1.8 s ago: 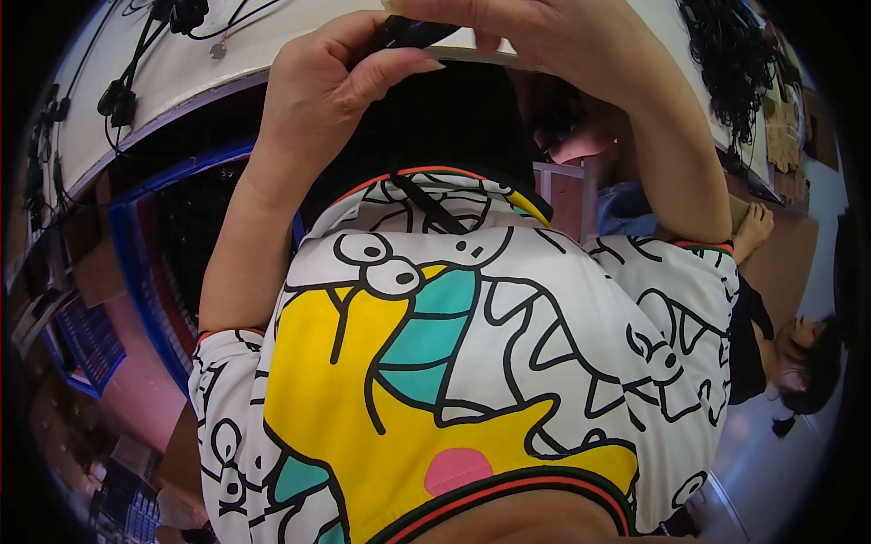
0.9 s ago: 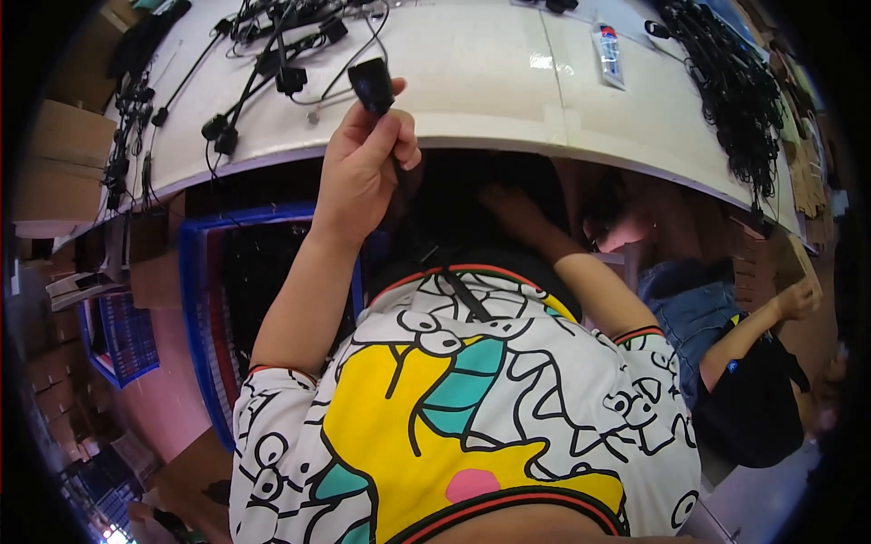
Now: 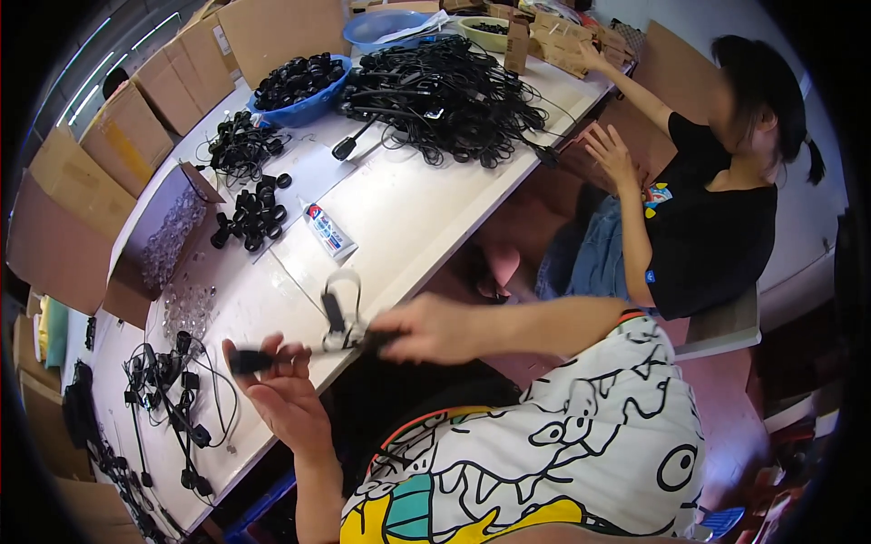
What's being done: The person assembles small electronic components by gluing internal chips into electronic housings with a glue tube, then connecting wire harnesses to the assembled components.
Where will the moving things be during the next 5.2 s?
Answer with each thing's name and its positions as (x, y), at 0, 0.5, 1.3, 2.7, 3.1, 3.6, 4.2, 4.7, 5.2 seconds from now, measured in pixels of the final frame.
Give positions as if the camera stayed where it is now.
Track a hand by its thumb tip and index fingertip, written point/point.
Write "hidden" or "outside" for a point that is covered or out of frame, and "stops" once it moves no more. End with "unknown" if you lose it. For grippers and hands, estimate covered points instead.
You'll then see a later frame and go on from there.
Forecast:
black gooseneck lamp with cable: (310, 351) (443, 37) hidden hidden hidden hidden hidden hidden hidden
black gooseneck lamp with cable: hidden hidden hidden (90, 453) (91, 472) (174, 452) (295, 439) (252, 445) (236, 462)
left hand: (247, 395)/(234, 343) (254, 403)/(240, 381) (187, 438)/(178, 424) (96, 458)/(92, 458) (96, 469)/(88, 467) (159, 483)/(150, 474) (214, 477)/(211, 438) (188, 510)/(177, 471) (184, 501)/(175, 475)
right hand: (391, 348)/(376, 337) (472, 34)/(467, 26) (289, 315)/(281, 315) (258, 361)/(252, 364) (253, 358)/(249, 360) (210, 446)/(158, 421) (371, 426)/(365, 422) (385, 387)/(373, 383) (400, 391)/(389, 388)

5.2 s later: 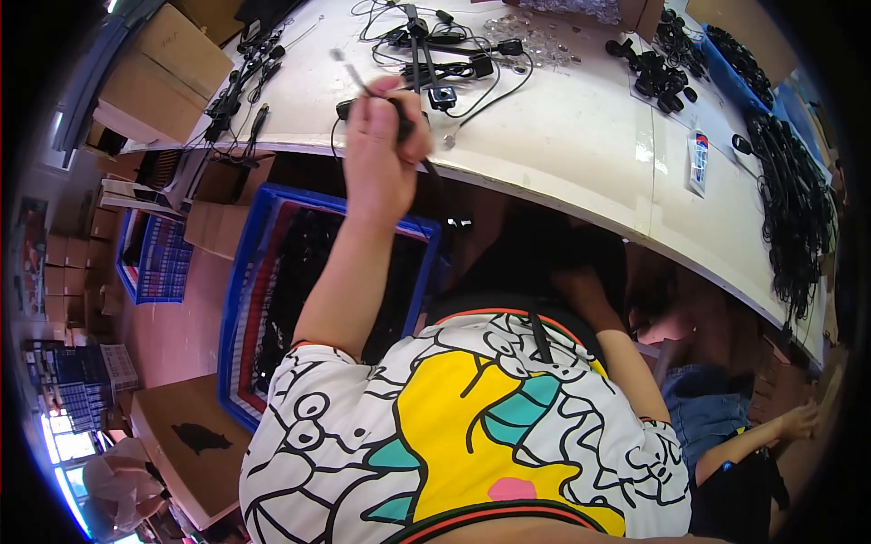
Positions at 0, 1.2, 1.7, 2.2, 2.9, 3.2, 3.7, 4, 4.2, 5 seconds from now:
black gooseneck lamp with cable: (419, 152) (594, 269) (592, 273) (590, 291) (594, 293) (597, 290) (597, 260) (594, 262) (596, 257) (586, 256)
left hand: (370, 99)/(392, 80) (560, 241)/(553, 249) (560, 233)/(553, 244) (556, 257)/(551, 257) (551, 261)/(547, 260) (555, 265)/(550, 265) (577, 237)/(582, 239) (574, 247)/(570, 253) (576, 241)/(575, 247) (575, 237)/(576, 247)
right hand: (558, 285)/(554, 273) (592, 268)/(595, 260) (595, 273)/(597, 262) (579, 264)/(568, 272) (576, 267)/(568, 274) (582, 262)/(573, 268) (601, 258)/(596, 243) (594, 260)/(590, 250) (598, 259)/(597, 245) (591, 260)/(591, 250)

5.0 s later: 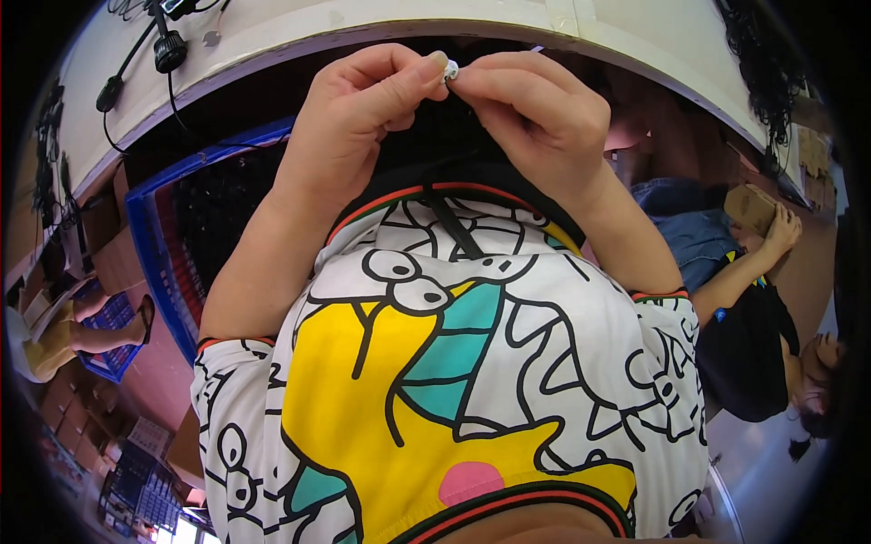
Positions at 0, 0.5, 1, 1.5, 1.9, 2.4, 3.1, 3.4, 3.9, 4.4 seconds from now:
black gooseneck lamp with cable: (463, 90) (461, 110) (315, 14) (360, 33) (339, 91) (342, 98) (342, 91) (339, 95) (347, 115) (358, 63)
white glue tube: hidden outside outside (508, 29) (428, 108) (421, 128) (448, 110) (528, 115) (496, 191) (643, 27)
left hand: (428, 68)/(439, 81) (481, 140)/(462, 63) outside/(371, 8) (428, 38)/(416, 18) (407, 94)/(398, 71) (404, 108)/(393, 86) (404, 119)/(397, 90) (396, 118)/(396, 78) (407, 133)/(409, 99) (413, 98)/(410, 43)
right hand: (476, 91)/(467, 77) (474, 37)/(466, 28) outside outside (408, 81)/(431, 79) (404, 93)/(428, 101) (429, 72)/(433, 85) (451, 37)/(497, 106) (424, 99)/(432, 144) outside

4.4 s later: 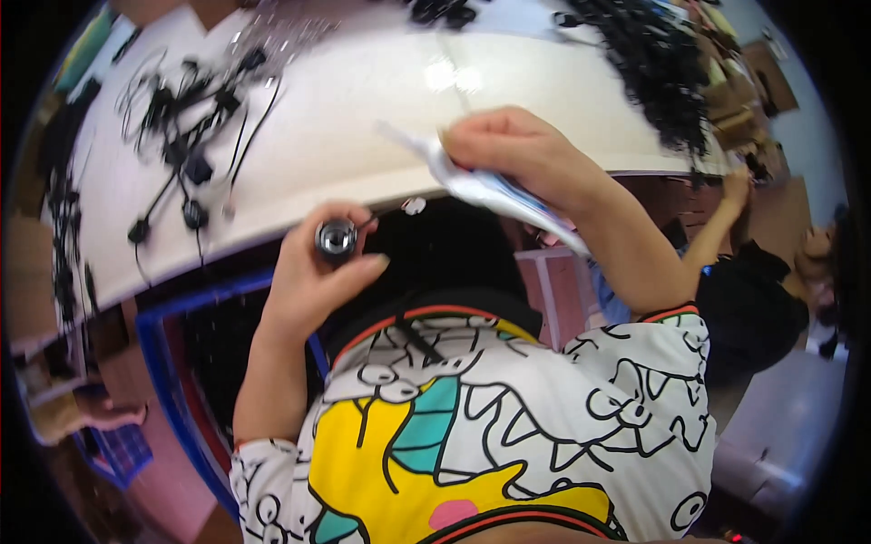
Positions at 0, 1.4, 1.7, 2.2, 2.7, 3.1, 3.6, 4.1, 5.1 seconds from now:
black gooseneck lamp with cable: (336, 241) (342, 176) (346, 179) (343, 182) (379, 220) (376, 240) (367, 247) (349, 222) (280, 181)
white glue tube: (497, 190) (504, 58) stops
left hand: (376, 264)/(368, 219) (357, 187)/(341, 119) (358, 185)/(342, 111) (370, 210)/(355, 141) (390, 252)/(371, 187) (389, 283)/(391, 231) (360, 261)/(385, 245) (341, 235)/(351, 188) (283, 206)/(299, 153)
right hand: (450, 137)/(444, 170) (376, 292)/(357, 263) (373, 253)/(371, 245) (384, 272)/(382, 268) (387, 270)/(384, 267) (395, 269)/(389, 268) (401, 264)/(397, 261) (397, 272)/(394, 267) (343, 36)/(350, 27)

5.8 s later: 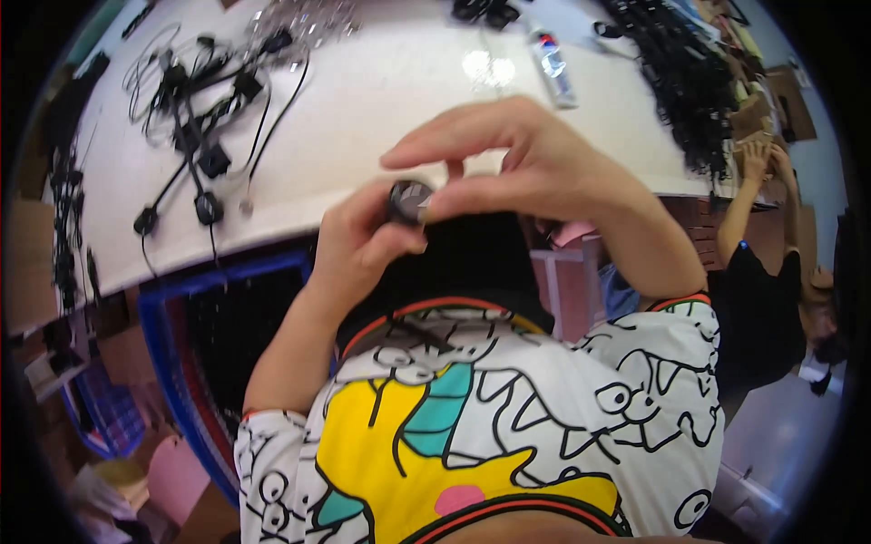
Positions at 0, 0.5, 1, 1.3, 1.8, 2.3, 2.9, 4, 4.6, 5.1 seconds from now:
black gooseneck lamp with cable: (406, 207) (361, 222) (358, 225) (381, 227) (425, 252) (434, 249) (428, 238) (336, 207) (401, 223) (717, 18)
clear round lens: (412, 199) (362, 214) (360, 215) (389, 211) hidden hidden hidden hidden hidden hidden
black ring cap: hidden (494, 18) (419, 92) (412, 153) (442, 239) (457, 233) (450, 220) (300, 151) (328, 136) hidden
left hand: (420, 236)/(425, 197) (380, 247)/(388, 208) (356, 245)/(384, 213) (387, 247)/(406, 220) (434, 268)/(444, 243) (448, 270)/(452, 243) (447, 261)/(444, 234) (291, 192)/(344, 157) (323, 153)/(363, 131) (357, 124)/(363, 97)
right hand: (441, 191)/(412, 156) (485, 29)/(495, 27) (419, 87)/(423, 75) (426, 173)/(398, 137) (456, 261)/(432, 218) (471, 256)/(462, 217) (470, 244)/(448, 204) (454, 244)/(443, 237) (444, 271)/(419, 270) (732, 81)/(728, 50)

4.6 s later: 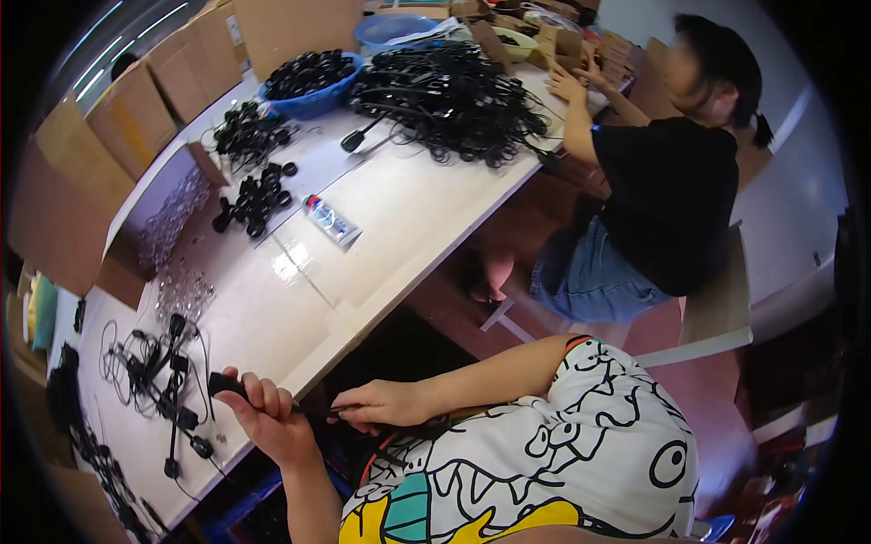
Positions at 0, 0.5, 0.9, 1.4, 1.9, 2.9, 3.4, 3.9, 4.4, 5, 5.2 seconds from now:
black gooseneck lamp with cable: (293, 405) (352, 64) (416, 41) hidden hidden hidden hidden hidden hidden hidden hidden
black gooseneck lamp with cable: (161, 397) (161, 397) (161, 397) (161, 397) (161, 397) (161, 397) (105, 437) (76, 471) hidden (91, 493) (109, 460)
black ring cap: (219, 385) (263, 54) (382, 38) hidden hidden hidden hidden hidden hidden hidden hidden
left hand: (221, 396)/(236, 370) (237, 363)/(232, 343) (244, 365)/(242, 348) (263, 365)/(264, 347) (162, 403)/(150, 404) (136, 398)/(133, 405) (86, 414)/(94, 413) unknown
right hand: (345, 415)/(337, 422) (408, 91)/(385, 72) (433, 46)/(427, 42) (394, 62)/(381, 49) (255, 362)/(245, 370) (258, 344)/(251, 350) (254, 334)/(248, 340) (248, 328)/(241, 331) (151, 399)/(128, 354) (176, 363)/(172, 366) (165, 369)/(165, 366)

